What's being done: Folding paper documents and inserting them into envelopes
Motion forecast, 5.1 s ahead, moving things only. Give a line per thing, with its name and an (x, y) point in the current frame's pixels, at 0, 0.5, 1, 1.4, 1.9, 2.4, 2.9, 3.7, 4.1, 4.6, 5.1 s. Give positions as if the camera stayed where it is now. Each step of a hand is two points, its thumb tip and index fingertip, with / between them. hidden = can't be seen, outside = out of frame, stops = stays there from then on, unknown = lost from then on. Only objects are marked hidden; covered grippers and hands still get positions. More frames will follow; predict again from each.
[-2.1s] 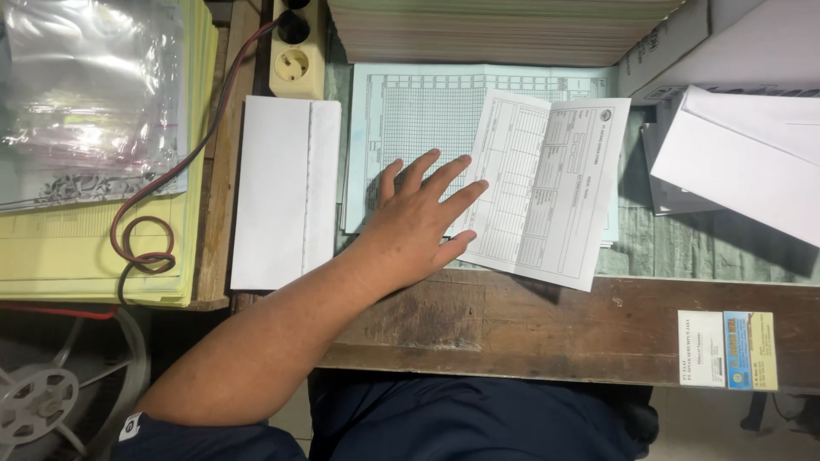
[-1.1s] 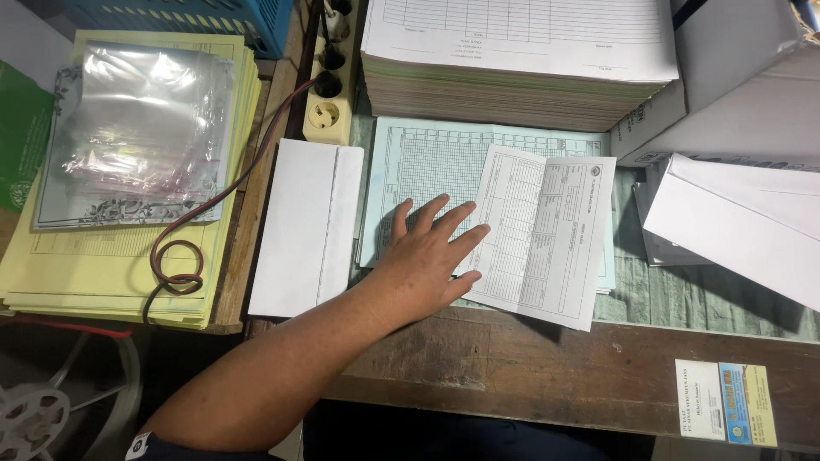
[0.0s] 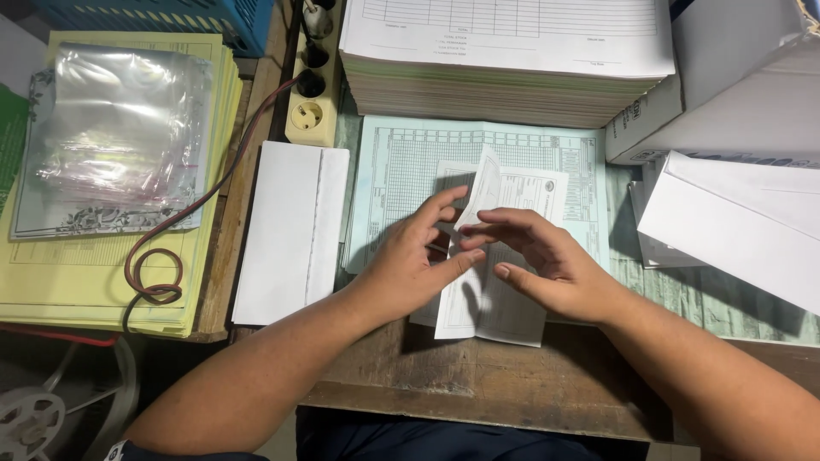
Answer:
creased white printed form: (491, 250) (501, 216) (501, 238) (526, 227) (525, 223) (480, 217) (482, 205) stops
left hand: (471, 259)/(462, 190) (445, 223)/(452, 193) (454, 231)/(429, 163) (459, 229)/(446, 177) (465, 247)/(463, 186) (381, 225)/(374, 144) (498, 294)/(498, 225) (499, 305)/(481, 220) (501, 300)/(478, 213) (492, 292)/(490, 213) (490, 289)/(482, 212)
right hand: (496, 267)/(479, 214) (531, 206)/(565, 145) (556, 197)/(549, 161) (568, 201)/(554, 161) (589, 182)/(572, 148) (575, 198)/(584, 129) (501, 239)/(499, 187) (491, 236)/(500, 185) (491, 233)/(501, 179) (495, 214)/(506, 163) (492, 223)/(497, 167)

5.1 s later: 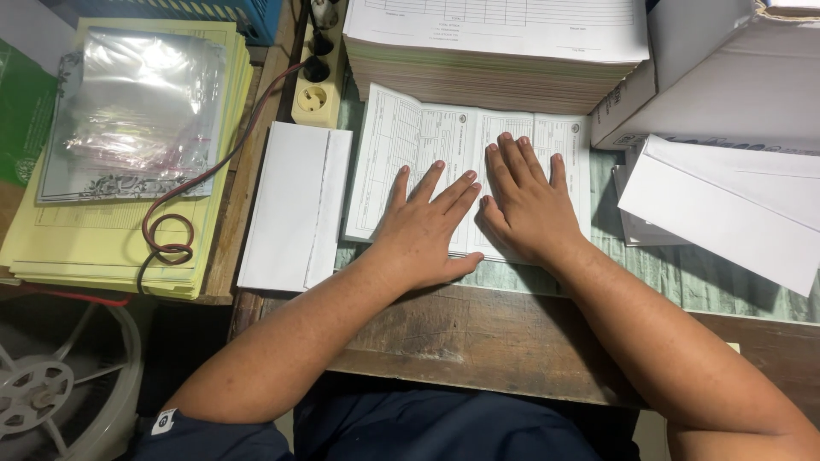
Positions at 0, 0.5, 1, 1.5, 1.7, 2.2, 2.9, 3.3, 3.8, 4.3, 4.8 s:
left hand: (480, 260)/(474, 189) (506, 223)/(493, 162) (352, 251)/(336, 212) (334, 242)/(315, 194) (337, 234)/(318, 194) (533, 259)/(559, 199) (487, 214)/(446, 155) (468, 206)/(432, 150) (466, 208)/(432, 149) (454, 201)/(399, 143) (354, 185)/(272, 125)
right hand: (484, 200)/(490, 149) (484, 208)/(495, 151) (483, 201)/(496, 150) (484, 200)/(495, 150) (485, 201)/(495, 150) (491, 202)/(494, 151) (481, 201)/(502, 147) (477, 189)/(512, 145) (469, 187)/(501, 138) (509, 183)/(554, 143) (511, 185)/(553, 143)

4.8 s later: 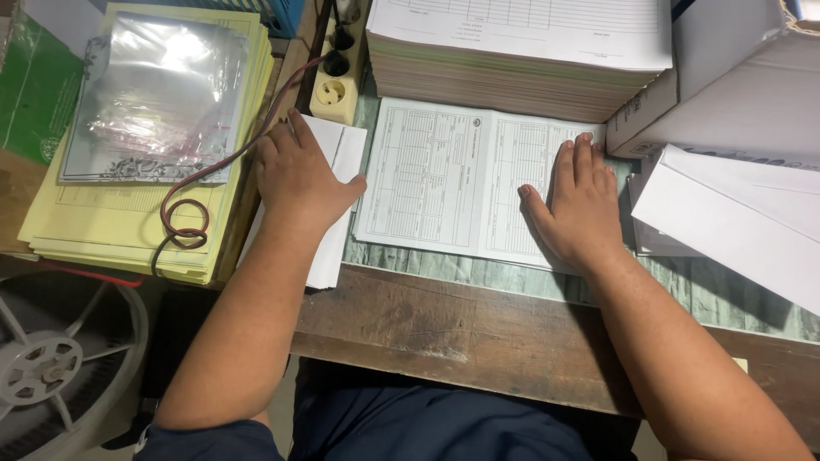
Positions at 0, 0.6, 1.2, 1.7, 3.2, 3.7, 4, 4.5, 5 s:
stack of white envelopes: (314, 199) (319, 206) (322, 204) (306, 193) (303, 188) (315, 194) (341, 153) (528, 110) (575, 73)
left hand: (367, 180)/(289, 117) (373, 154)/(310, 76) (372, 155)/(302, 78) (357, 240)/(275, 166) (322, 237)/(282, 189) (343, 253)/(261, 168) (343, 204)/(322, 167) (493, 142)/(476, 103) (480, 147)/(473, 122)
right hand: (523, 188)/(567, 148) (527, 187)/(569, 142) (527, 187)/(568, 142) (492, 225)/(484, 197) (337, 211)/(328, 212) (336, 221)/(325, 210) (394, 212)/(372, 190) (536, 134)/(568, 60) (583, 103)/(622, 57)

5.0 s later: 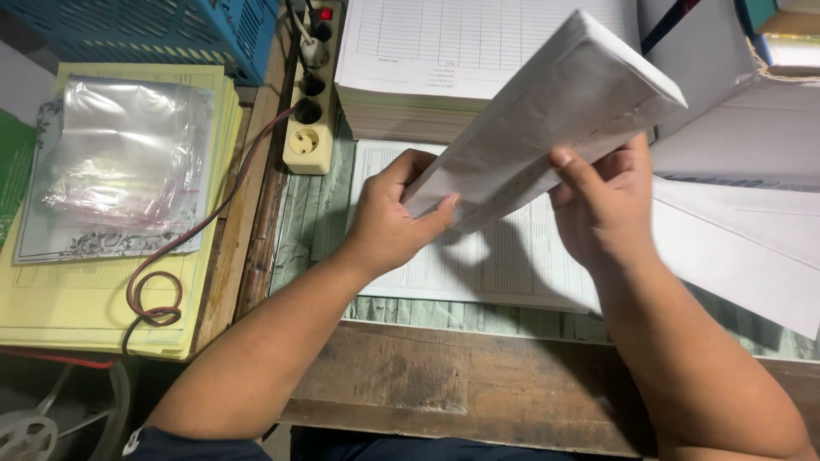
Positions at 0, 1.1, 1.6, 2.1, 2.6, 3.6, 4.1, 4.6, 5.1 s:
stack of white envelopes: (545, 128) (476, 173) (473, 148) (501, 109) (493, 38) (488, 46) stops
left hand: (456, 201)/(446, 176) (413, 186)/(401, 166) (406, 169)/(396, 142) (398, 150)/(377, 111) (405, 50)/(384, 17) (439, 114)/(414, 47) (486, 278)/(495, 218) (480, 278)/(436, 192) (500, 281)/(507, 202)
right hand: (556, 153)/(591, 108) (551, 184)/(551, 166) (556, 156)/(565, 127) (577, 139)/(616, 95) (565, 55)/(595, 39) (610, 115)/(603, 62) (493, 229)/(491, 181) (486, 229)/(508, 174) (491, 232)/(503, 177)

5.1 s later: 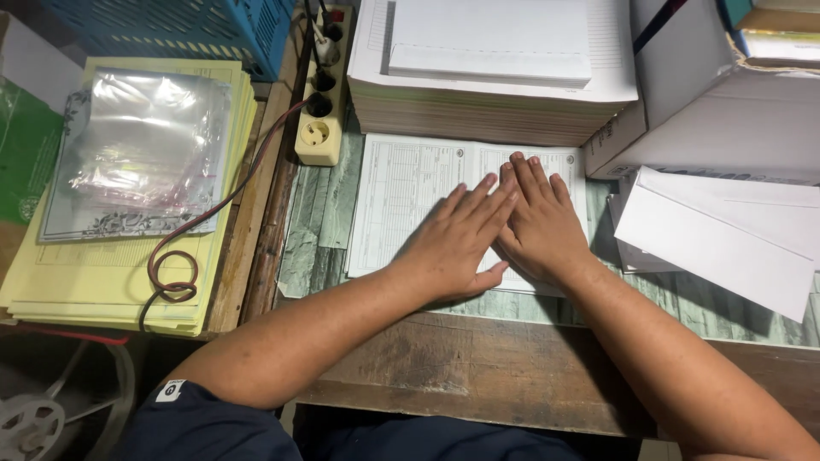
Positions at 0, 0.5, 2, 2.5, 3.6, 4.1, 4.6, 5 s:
stack of pale blue printed forms: hidden hidden hidden (461, 216) (462, 216) (465, 215) (472, 217) (482, 195)
left hand: (502, 264)/(509, 188) (454, 238)/(420, 168) (392, 182)/(368, 127) (400, 200)/(418, 175) (394, 200)/(392, 157) (396, 191)/(383, 146) (407, 179)/(403, 174) (381, 182)/(381, 165)
right hand: (493, 220)/(505, 168) (494, 217)/(508, 166) (533, 208)/(535, 173) (528, 214)/(532, 176) (527, 214)/(533, 176) (527, 213)/(533, 175) (536, 210)/(549, 164) (574, 183)/(671, 136)

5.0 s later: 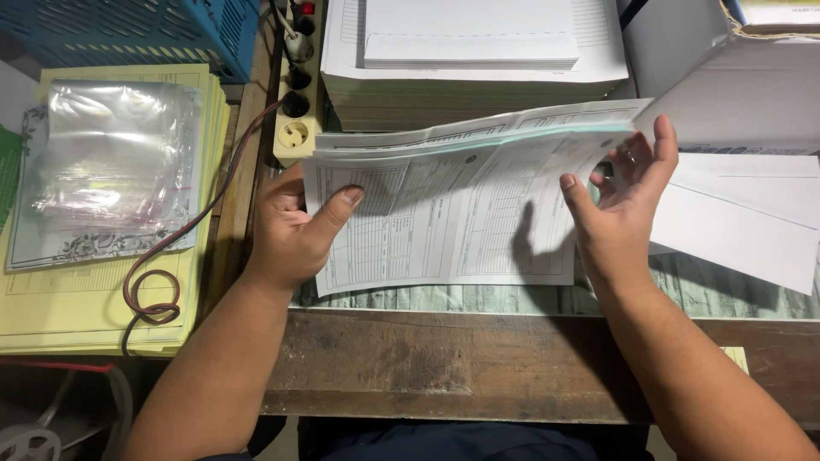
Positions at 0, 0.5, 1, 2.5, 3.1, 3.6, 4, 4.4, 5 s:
creased white printed form: (461, 211) (491, 169) (471, 154) (455, 249) stops
stack of pale blue printed forms: (468, 199) (491, 150) (473, 150) (455, 249) stops
left hand: (360, 192)/(359, 175) (335, 190)/(322, 170) (349, 179)/(344, 163) (361, 222)/(330, 230) (457, 258)/(450, 197) (472, 281)/(450, 203) (463, 277)/(412, 183) (473, 292)/(464, 210) (472, 294)/(491, 222)
right hand: (563, 176)/(661, 120) (621, 187)/(678, 157) (587, 192)/(619, 158) (548, 250)/(569, 201) (508, 241)/(510, 186) (482, 255)/(489, 196) stops

